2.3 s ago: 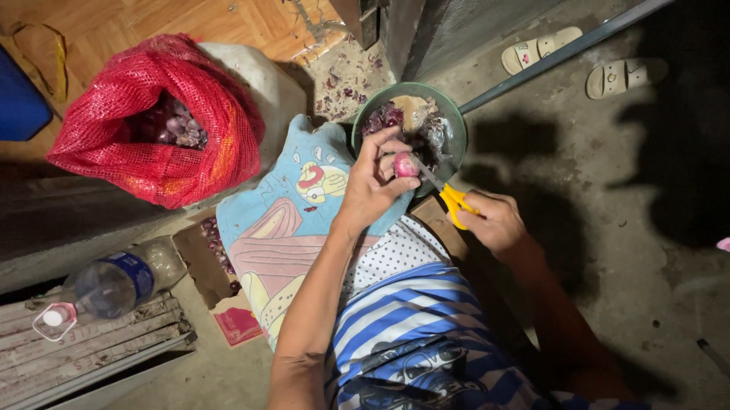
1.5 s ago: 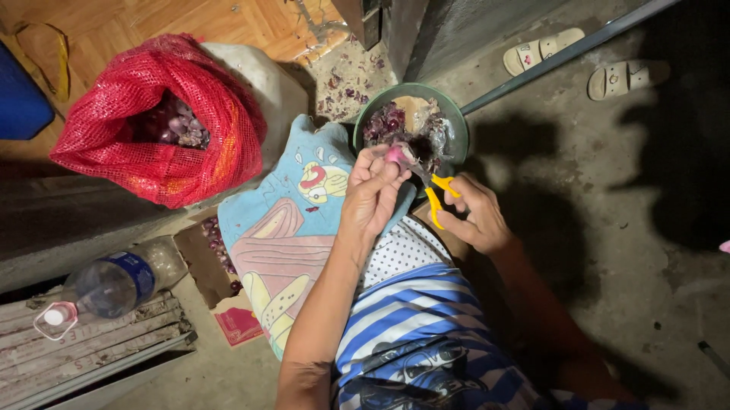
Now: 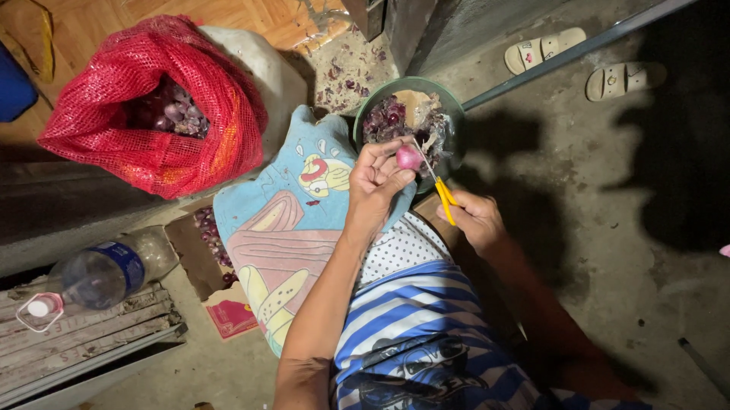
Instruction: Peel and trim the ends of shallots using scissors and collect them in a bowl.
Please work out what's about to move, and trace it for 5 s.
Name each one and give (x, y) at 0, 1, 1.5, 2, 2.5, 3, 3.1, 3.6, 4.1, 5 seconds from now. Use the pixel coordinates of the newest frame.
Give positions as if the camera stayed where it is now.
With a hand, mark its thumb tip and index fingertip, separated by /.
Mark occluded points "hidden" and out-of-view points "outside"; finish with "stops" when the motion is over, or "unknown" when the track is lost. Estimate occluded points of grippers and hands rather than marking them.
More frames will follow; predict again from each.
yellow-handled scissors: (440, 187) (448, 168) (448, 156) (444, 154) (439, 142) (398, 165) (395, 165) (427, 169) (453, 186) (449, 184)
purple shallot: (408, 157) (248, 217) hidden hidden hidden hidden hidden hidden hidden hidden
purple shallot: hidden hidden hidden hidden (190, 116) (314, 136) (335, 136) (377, 149) (406, 152) (406, 157)
left hand: (411, 175)/(398, 146) (252, 229)/(235, 205) (174, 206)/(166, 200) (201, 80)/(176, 66) (189, 122)/(174, 91) (299, 140)/(298, 132) (313, 141)/(318, 130) (382, 166)/(368, 141) (411, 172)/(391, 141) (421, 178)/(407, 142)
right hand: (444, 209)/(442, 210) (449, 180)/(456, 175) (449, 169)/(464, 166) (449, 168)/(463, 166) (443, 155)/(453, 152) (413, 192)/(418, 169) (409, 197)/(419, 172) (437, 200)/(443, 177) (457, 216)/(455, 195) (456, 215)/(463, 185)

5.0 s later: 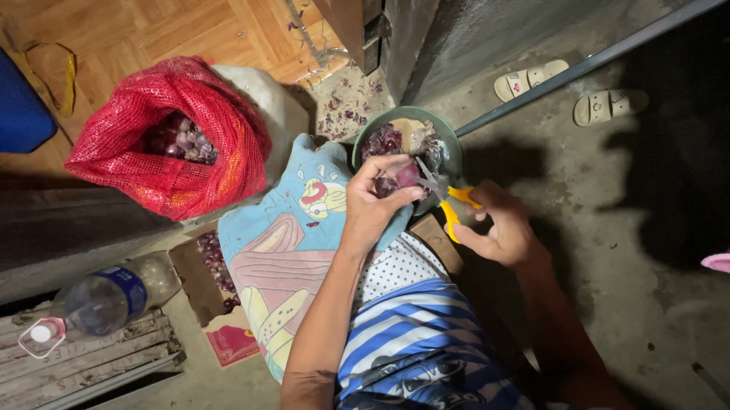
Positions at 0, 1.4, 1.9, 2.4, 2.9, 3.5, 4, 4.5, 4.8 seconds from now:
yellow-handled scissors: (447, 199) (450, 176) (434, 177) (434, 181) (397, 176) (407, 173) (426, 189) (445, 183) (419, 192)
purple shallot: (406, 174) (367, 188) hidden hidden hidden hidden hidden hidden hidden
shallot with pale papery skin: hidden hidden hidden hidden (279, 138) (363, 161) (373, 154) (370, 155) (376, 159)
left hand: (420, 194)/(407, 161) (374, 203)/(367, 175) (202, 215)/(184, 202) (224, 123)/(218, 113) (273, 154)/(270, 121) (347, 152)/(356, 144) (358, 149)/(364, 138) (363, 162)/(357, 144) (379, 173)/(367, 159)
right hand: (454, 228)/(460, 200) (461, 205)/(454, 197) (437, 194)/(451, 192) (437, 196)/(451, 194) (406, 199)/(411, 181) (420, 201)/(432, 191) (430, 220)/(446, 203) (446, 204)/(455, 191) (426, 226)/(435, 208)

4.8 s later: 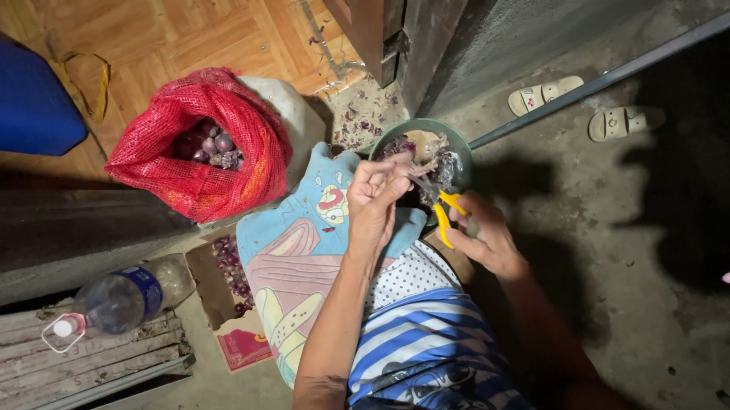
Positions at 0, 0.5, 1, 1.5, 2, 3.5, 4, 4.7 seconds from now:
yellow-handled scissors: (440, 200) (444, 201) (448, 206) (463, 203) (460, 189) (440, 202) (438, 209) (441, 215)
shallot with pale papery skin: (399, 167) (410, 178) (413, 177) (419, 179) (412, 179) (402, 177) (404, 178) (403, 184)
left hand: (402, 181)/(390, 167) (413, 190)/(401, 180) (416, 190)/(405, 180) (408, 182)/(417, 161) (408, 184)/(420, 168) (398, 183)/(392, 167) (395, 181)/(395, 164) (397, 182)/(395, 170)
right hand: (446, 234)/(456, 216) (443, 236)/(452, 214) (454, 234)/(447, 226) (478, 226)/(478, 239) (458, 208)/(465, 204) (446, 227)/(444, 227) (444, 237)/(450, 212) (448, 241)/(453, 220)

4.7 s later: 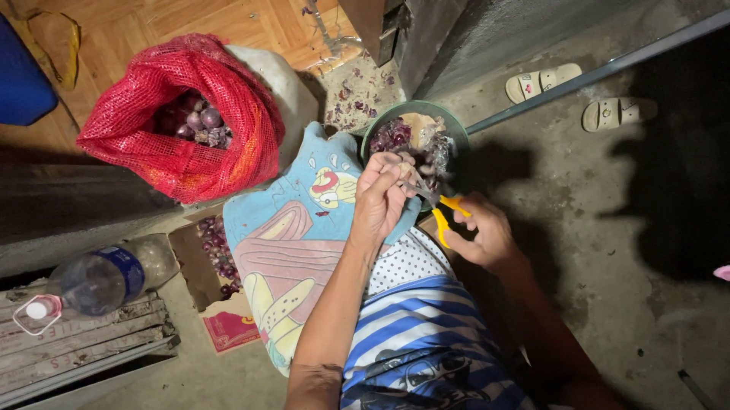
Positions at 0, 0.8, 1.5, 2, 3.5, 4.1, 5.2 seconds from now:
yellow-handled scissors: (439, 205) (438, 199) (444, 202) (443, 201) (455, 199) (441, 202) (431, 177)
left hand: (396, 170)/(395, 158) (402, 173)/(398, 149) (406, 175)/(400, 152) (409, 176)/(405, 152) (404, 184)/(391, 159) (409, 182)/(395, 159) (211, 180)/(209, 173)
right hand: (446, 231)/(452, 210) (446, 222)/(443, 213) (450, 228)/(453, 215) (451, 228)/(453, 214) (459, 223)/(457, 223) (451, 224)/(447, 231) (435, 197)/(437, 200)

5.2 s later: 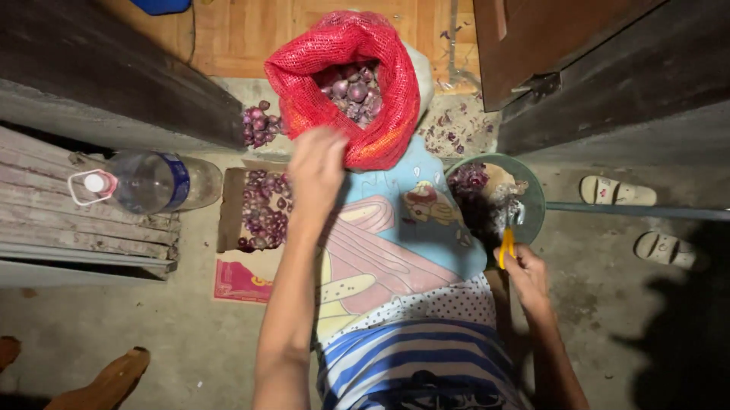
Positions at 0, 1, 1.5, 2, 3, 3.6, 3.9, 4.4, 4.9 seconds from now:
yellow-handled scissors: (508, 236) (501, 227) (469, 230) (443, 220) (497, 242) (511, 252) (509, 248) (509, 250) (514, 258)
purple shallot: (357, 91) (362, 117) (380, 161) (408, 181) (476, 202) (485, 211) (488, 216) (496, 222) (496, 222)
left hand: (338, 144)/(340, 137) (353, 127)/(357, 99) (366, 162)/(378, 142) (390, 176)/(412, 166) (460, 196)/(477, 186) (471, 205)/(489, 192) (475, 217)/(488, 194) (488, 233)/(485, 195) (496, 237)/(486, 197)
right hand: (504, 255)/(501, 258) (498, 246)/(503, 243) (473, 248)/(484, 243) (445, 252)/(461, 236) (491, 271)/(517, 253) (511, 282)/(528, 271) (512, 271)/(523, 277) (509, 273)/(514, 275) (515, 289)/(530, 272)

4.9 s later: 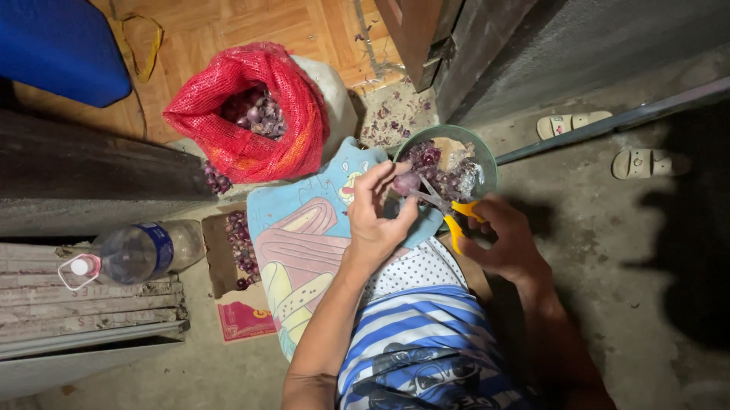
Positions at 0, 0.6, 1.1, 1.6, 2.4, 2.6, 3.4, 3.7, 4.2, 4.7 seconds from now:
yellow-handled scissors: (449, 212) (452, 216) (457, 214) (484, 198) (301, 161) (306, 150) (305, 151) (314, 156) (367, 156) (448, 155)
purple shallot: (407, 183) (414, 187) (429, 187) (291, 224) hidden hidden hidden hidden hidden hidden
left hand: (416, 197)/(387, 164) (424, 201)/(393, 164) (437, 201)/(406, 160) (293, 225)/(284, 213) (282, 169)/(273, 166) (275, 164)/(270, 167) (246, 138)/(245, 126) (255, 149)/(258, 135) (257, 140)/(249, 128) (316, 134)/(315, 131)
right hand: (459, 240)/(468, 219) (464, 239)/(481, 238) (463, 234)/(475, 235) (482, 217)/(485, 218) (309, 176)/(329, 169) (310, 162)/(335, 158) (314, 165)/(335, 154) (321, 172)/(342, 166) (377, 175)/(384, 166) (452, 170)/(466, 172)

